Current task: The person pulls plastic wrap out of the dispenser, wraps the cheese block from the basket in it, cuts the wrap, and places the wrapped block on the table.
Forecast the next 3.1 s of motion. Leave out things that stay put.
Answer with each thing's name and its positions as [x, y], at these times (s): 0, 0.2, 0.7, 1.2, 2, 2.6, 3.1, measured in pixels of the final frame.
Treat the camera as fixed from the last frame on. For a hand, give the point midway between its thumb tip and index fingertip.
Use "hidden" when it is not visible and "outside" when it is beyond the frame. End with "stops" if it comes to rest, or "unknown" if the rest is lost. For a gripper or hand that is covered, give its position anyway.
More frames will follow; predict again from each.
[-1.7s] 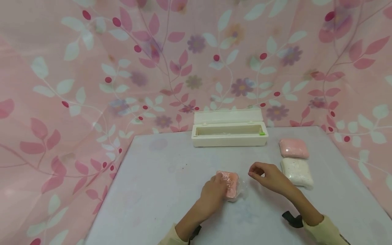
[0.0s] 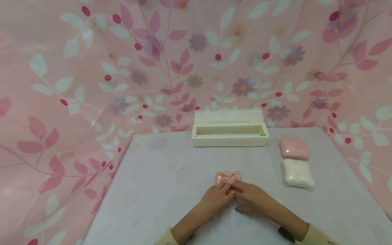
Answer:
pink block in plastic wrap: [228, 181] [229, 182] [229, 182] [231, 185] [230, 186] [229, 184] [231, 190]
left hand: [229, 198] [228, 199] [226, 196] [227, 187] [227, 190] [225, 187] [222, 177]
right hand: [233, 203] [232, 201] [233, 194] [232, 186] [231, 190] [233, 186] [234, 176]

